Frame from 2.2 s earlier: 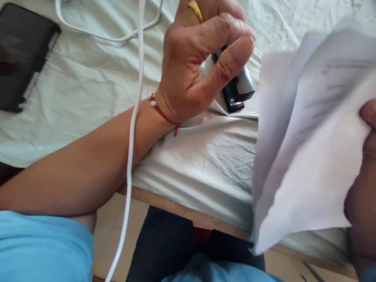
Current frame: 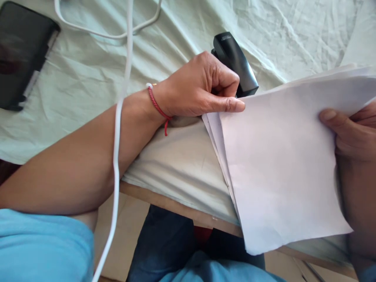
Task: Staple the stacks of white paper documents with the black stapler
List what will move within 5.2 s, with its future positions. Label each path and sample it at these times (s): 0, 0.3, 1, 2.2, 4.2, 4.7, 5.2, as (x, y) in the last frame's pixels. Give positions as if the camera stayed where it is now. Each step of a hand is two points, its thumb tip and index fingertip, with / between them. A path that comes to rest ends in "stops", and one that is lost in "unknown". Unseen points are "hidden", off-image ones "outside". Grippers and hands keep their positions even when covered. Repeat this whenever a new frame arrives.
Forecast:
stack of white paper documents: (285, 161) (285, 161) (288, 155) (288, 152) (285, 146) (285, 153) (278, 161)
left hand: (252, 113)/(221, 112) (251, 116)/(223, 113) (247, 116)/(217, 114) (255, 112)/(237, 107) (262, 84)/(219, 92) (245, 104)/(227, 109) (245, 103)/(230, 115)
right hand: (320, 114)/(326, 112) (321, 113)/(325, 112) (326, 106)/(332, 105) (324, 107)/(331, 105) (329, 112)/(334, 128) unknown

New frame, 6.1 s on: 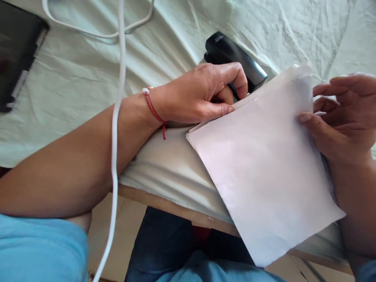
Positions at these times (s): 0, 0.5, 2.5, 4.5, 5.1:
stack of white paper documents: (267, 166) (266, 168) (265, 160) (273, 121) (289, 148)
left hand: (235, 116)/(240, 104) (230, 114)/(233, 112) (241, 107)/(235, 111) (241, 120)/(243, 99) (240, 101)/(246, 109)
right hand: (289, 131)/(340, 79) (285, 121)/(295, 101) (288, 126)/(300, 123) (302, 120)/(313, 117) (297, 126)/(304, 136)

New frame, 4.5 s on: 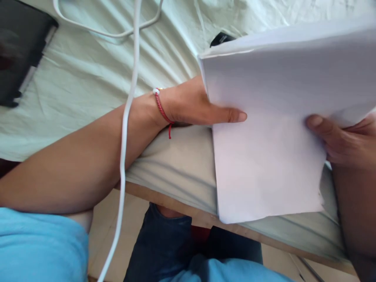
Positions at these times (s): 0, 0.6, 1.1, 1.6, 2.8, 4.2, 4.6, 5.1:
stack of white paper documents: (276, 121) (291, 149) (289, 148) (289, 149) (294, 146) (298, 153) (292, 151) (292, 149)
left hand: (245, 120)/(246, 99) (244, 101)/(249, 109) (247, 117)/(228, 118) (245, 126)/(254, 100) (236, 124)/(271, 85) (256, 93)/(261, 81) (243, 99)/(242, 87) (240, 105)/(236, 106)
right hand: (305, 121)/(316, 118) (300, 127)/(307, 137) (302, 122)/(309, 138) (303, 123)/(314, 136) (316, 129)/(317, 127) (309, 123)/(312, 127) (315, 115)/(309, 121) (325, 105)/(315, 119)

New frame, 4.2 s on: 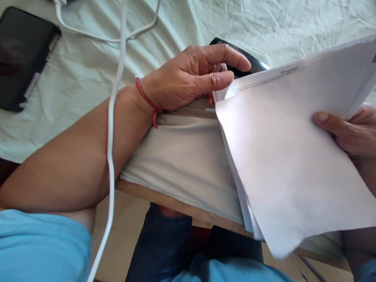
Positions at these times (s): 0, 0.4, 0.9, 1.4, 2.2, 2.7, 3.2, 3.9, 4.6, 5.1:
stack of white paper documents: (297, 145) (291, 143) (291, 142) (288, 140) (283, 147) (284, 145) (284, 153) (284, 155) (292, 155) (295, 160)
left hand: (247, 83)/(253, 72) (236, 91)/(234, 79) (234, 99)/(230, 99) (235, 96)/(226, 85) (230, 89)/(226, 99) (237, 85)/(232, 97) (237, 107)/(221, 107) (235, 121)/(243, 104) (236, 124)/(248, 105) (226, 114)/(229, 123)
right hand: (307, 114)/(312, 120) (313, 106)/(309, 114) (323, 95)/(314, 111) (321, 99)/(314, 114) (323, 94)/(314, 112) (340, 95)/(348, 124) (343, 101)/(334, 121) (331, 102)/(318, 108) (334, 109)/(322, 118) unknown

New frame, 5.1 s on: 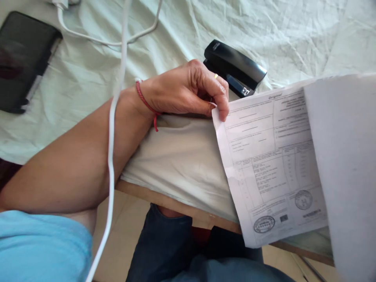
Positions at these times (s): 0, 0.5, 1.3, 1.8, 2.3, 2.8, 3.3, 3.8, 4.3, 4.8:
stack of white paper documents: (291, 161) (282, 158) (286, 155) (287, 156) (286, 171) (288, 156) (283, 159) (280, 158) (273, 163) (277, 157)
left hand: (224, 116)/(226, 125) (251, 102)/(220, 117) (261, 93)/(218, 107) (255, 100)/(267, 82) (241, 129)/(270, 92) (242, 108)/(234, 108) (251, 101)/(238, 103) (253, 101)/(225, 112) (246, 108)/(220, 112) (246, 110)/(234, 108)

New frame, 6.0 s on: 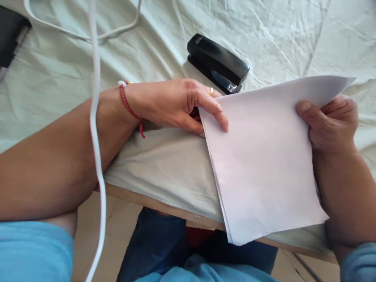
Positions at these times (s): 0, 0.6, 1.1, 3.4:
stack of white paper documents: (264, 158) (265, 159) (266, 159) (337, 55)
left hand: (215, 134)/(227, 133) (216, 138)/(226, 133) (211, 137)/(226, 133) (238, 52)/(231, 67)

